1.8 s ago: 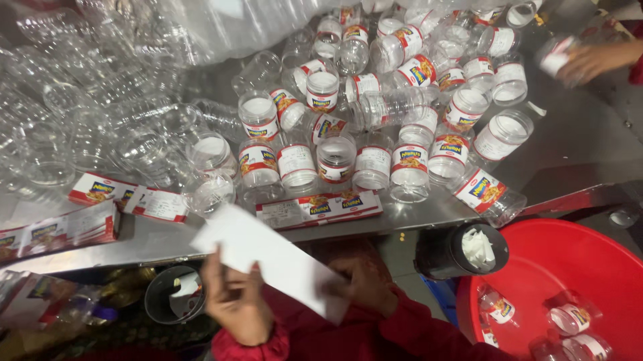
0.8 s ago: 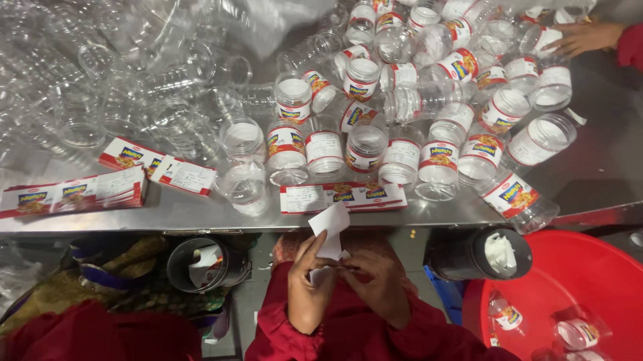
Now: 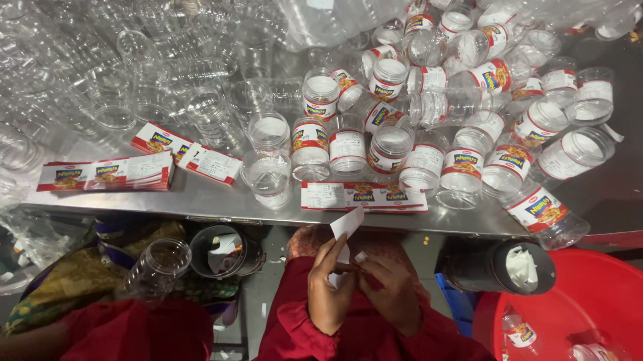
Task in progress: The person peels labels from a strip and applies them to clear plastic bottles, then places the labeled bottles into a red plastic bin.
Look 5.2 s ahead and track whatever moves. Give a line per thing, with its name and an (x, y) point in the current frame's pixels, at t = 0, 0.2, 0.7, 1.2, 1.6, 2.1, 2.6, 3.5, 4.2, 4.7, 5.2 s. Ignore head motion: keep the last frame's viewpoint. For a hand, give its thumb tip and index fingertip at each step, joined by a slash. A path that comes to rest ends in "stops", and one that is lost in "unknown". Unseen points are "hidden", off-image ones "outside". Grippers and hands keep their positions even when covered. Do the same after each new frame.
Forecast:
red and white printed label: (344, 241) (345, 241) (343, 238) (351, 250) (367, 313) (341, 244) (363, 305) (434, 195) (505, 195) (508, 221) (431, 236)
clear plastic jar: hidden hidden hidden hidden hidden hidden hidden hidden hidden (207, 111) (198, 121)
clear jar with white label: (267, 178) (267, 178) (267, 178) (267, 178) (267, 178) (267, 178) (267, 178) (323, 125) (391, 136) (379, 138) (379, 138)
clear jar with red and white label: (389, 150) (389, 150) (389, 150) (389, 150) (389, 150) (389, 150) (389, 150) (389, 150) (463, 190) (457, 189) (462, 181)
clear jar with white label: (423, 164) (423, 164) (423, 164) (423, 164) (423, 164) (423, 164) (423, 164) (423, 164) (423, 158) (411, 157) (411, 157)
left hand: (351, 275)/(345, 234) (351, 276)/(346, 236) (330, 271)/(322, 231) (316, 262)/(319, 229) (335, 304)/(356, 292) (306, 260)/(313, 233) (328, 305)/(348, 300) (334, 142)/(292, 115) (384, 165)/(367, 134) (251, 125)/(207, 100) (220, 126)/(205, 131)
right hand: (360, 277)/(360, 262) (359, 277)/(358, 260) (426, 240)/(418, 240) (524, 265)/(522, 262) (475, 247)/(464, 241) (387, 240)/(371, 234) (364, 308)/(353, 304) (442, 186)/(438, 185) (510, 201)/(505, 200) (521, 214)/(515, 210) (443, 222)/(432, 216)

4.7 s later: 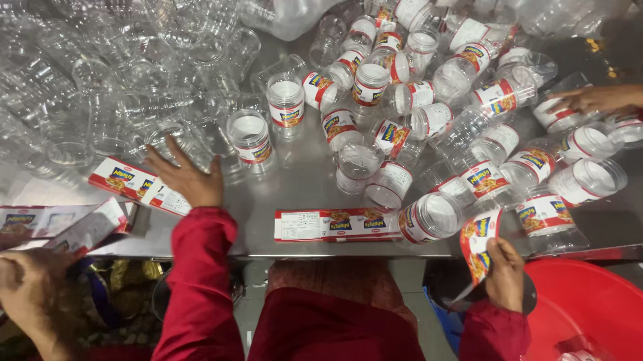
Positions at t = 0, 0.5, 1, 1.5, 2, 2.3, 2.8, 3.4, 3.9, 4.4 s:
red and white printed label: (480, 249) (407, 271) (433, 263) (388, 342) (363, 353) (358, 349) (350, 350) (343, 347) (314, 310) (306, 319)
clear plastic jar: (171, 148) (161, 161) (288, 290) (341, 338) (344, 344) (341, 342) (340, 344) (340, 347) (321, 314) (309, 292)
clear jar with red and white label: (430, 218) (433, 215) (429, 197) stops
left hand: (219, 160)/(171, 139) (185, 164)/(168, 170) (258, 271)/(254, 256) (315, 302)/(331, 280) (333, 341)/(338, 289) (332, 340)/(336, 290) (333, 340)/(335, 290) (330, 334)/(334, 291) (278, 272)/(284, 281) (272, 280)/(278, 285)
right hand: (491, 242)/(486, 237) (417, 254)/(406, 248) (436, 243)/(428, 241) (399, 324)/(399, 321) (369, 331)/(368, 327) (365, 329)/(364, 325) (364, 329)/(364, 324) (362, 317)/(370, 303) (341, 329)/(334, 282) (334, 357)/(333, 321)

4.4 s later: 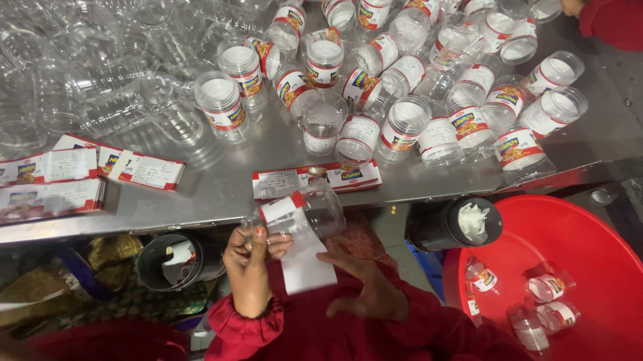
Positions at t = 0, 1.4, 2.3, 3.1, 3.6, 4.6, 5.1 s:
red and white printed label: (296, 241) hidden (521, 258) stops
clear plastic jar: (296, 216) (600, 269) (542, 262) stops
red and white printed label: hidden (319, 184) (313, 178) (275, 265) (318, 249) (321, 229) (334, 231)
left hand: (261, 229)/(268, 235) (302, 205)/(288, 181) (276, 206)/(276, 203) (318, 260)/(322, 257) (311, 252)/(309, 245) (327, 261)/(316, 220) (345, 254)/(330, 220)
right hand: (329, 294)/(325, 261) (566, 241)/(620, 239) (356, 191)/(352, 185) (321, 255)/(323, 245) (386, 211)/(382, 203) (333, 265)/(334, 256) (352, 246)/(347, 244)

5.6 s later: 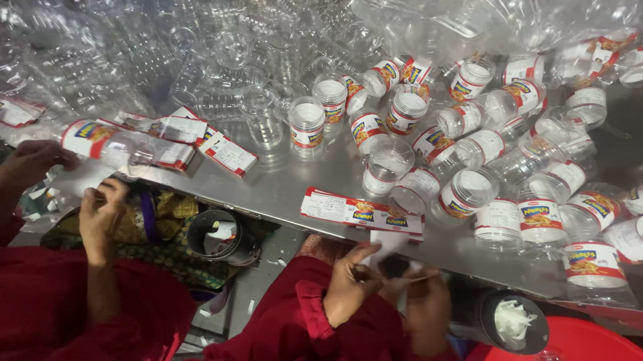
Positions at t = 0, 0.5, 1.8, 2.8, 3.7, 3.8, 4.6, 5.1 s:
red and white printed label: (382, 256) (362, 257) (382, 293) (422, 282) (368, 309) (365, 309) (360, 301) (333, 267)
clear plastic jar: hidden (269, 131) (269, 131) (284, 154) (356, 292) (356, 296) (354, 296) (342, 281)
left hand: (378, 286)/(380, 247) (334, 257)/(348, 231) (292, 158)/(277, 135) (291, 147)/(252, 127) (341, 293)/(354, 253) (344, 297)/(356, 259) (344, 290)/(355, 257) (317, 248)/(320, 249)
right hand: (430, 274)/(420, 276) (517, 313)/(520, 305) (398, 272)/(388, 271) (438, 275)/(434, 277) (381, 300)/(384, 299) (378, 298)/(380, 296) (371, 288)/(382, 282) (365, 307)/(368, 262)

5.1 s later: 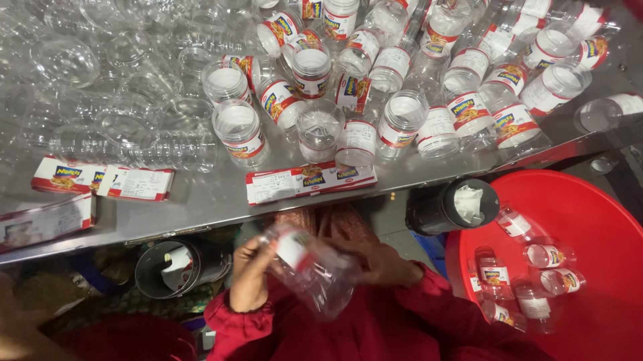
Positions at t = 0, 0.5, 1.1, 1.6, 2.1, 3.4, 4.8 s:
red and white printed label: (299, 256) (296, 244) (312, 237) (461, 162) hidden hidden hidden
clear plastic jar: (311, 269) (288, 211) (314, 236) (471, 170) hidden hidden hidden
clear jar with white label: (320, 131) (320, 131) (320, 131) (320, 131) (320, 131) (320, 131) (405, 108)
clear jar with red and white label: (240, 134) (240, 134) (240, 134) (240, 134) (241, 137) (253, 93) (370, 91)
left hand: (275, 247)/(279, 246) (255, 236)/(261, 239) (302, 260)/(293, 258) (282, 225)/(261, 207) (266, 164)/(206, 140) (279, 112)/(242, 89) (386, 132)/(361, 84)
right hand: (346, 275)/(330, 234) (334, 293)/(327, 261) (324, 241)/(331, 215) (465, 197)/(517, 176) (429, 183)/(462, 157) (466, 96)/(471, 79) (539, 36)/(549, 19)

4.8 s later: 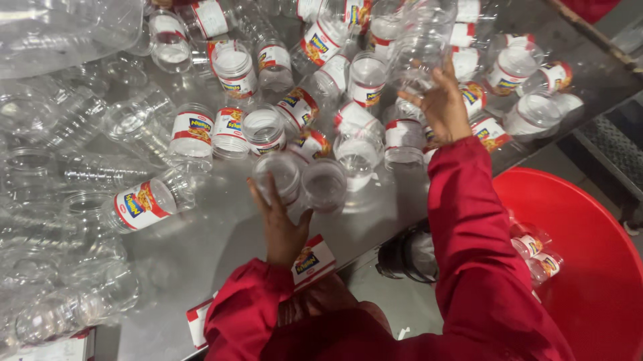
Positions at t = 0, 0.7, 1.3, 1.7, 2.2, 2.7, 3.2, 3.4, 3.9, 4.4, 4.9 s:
red and white printed label: (301, 266) (301, 266) (301, 266) (258, 294) (238, 301) outside outside outside outside (269, 360) (263, 358)
clear jar with white label: (323, 186) (273, 184) stops
clear jar with red and white label: (278, 180) (335, 201) stops
clear unlabeled plastic jar: (422, 50) (242, 250) (233, 254) stops
left hand: (314, 212)/(267, 173) (255, 314)/(228, 288) (244, 323)/(235, 298) (244, 324)/(226, 294) (273, 344)/(244, 325) outside outside outside outside outside outside
right hand: (436, 73)/(441, 46) (260, 281)/(266, 224) (296, 297)/(286, 288) (289, 293)/(291, 290) (312, 319)/(306, 314) outside/(292, 352) outside outside outside outside outside

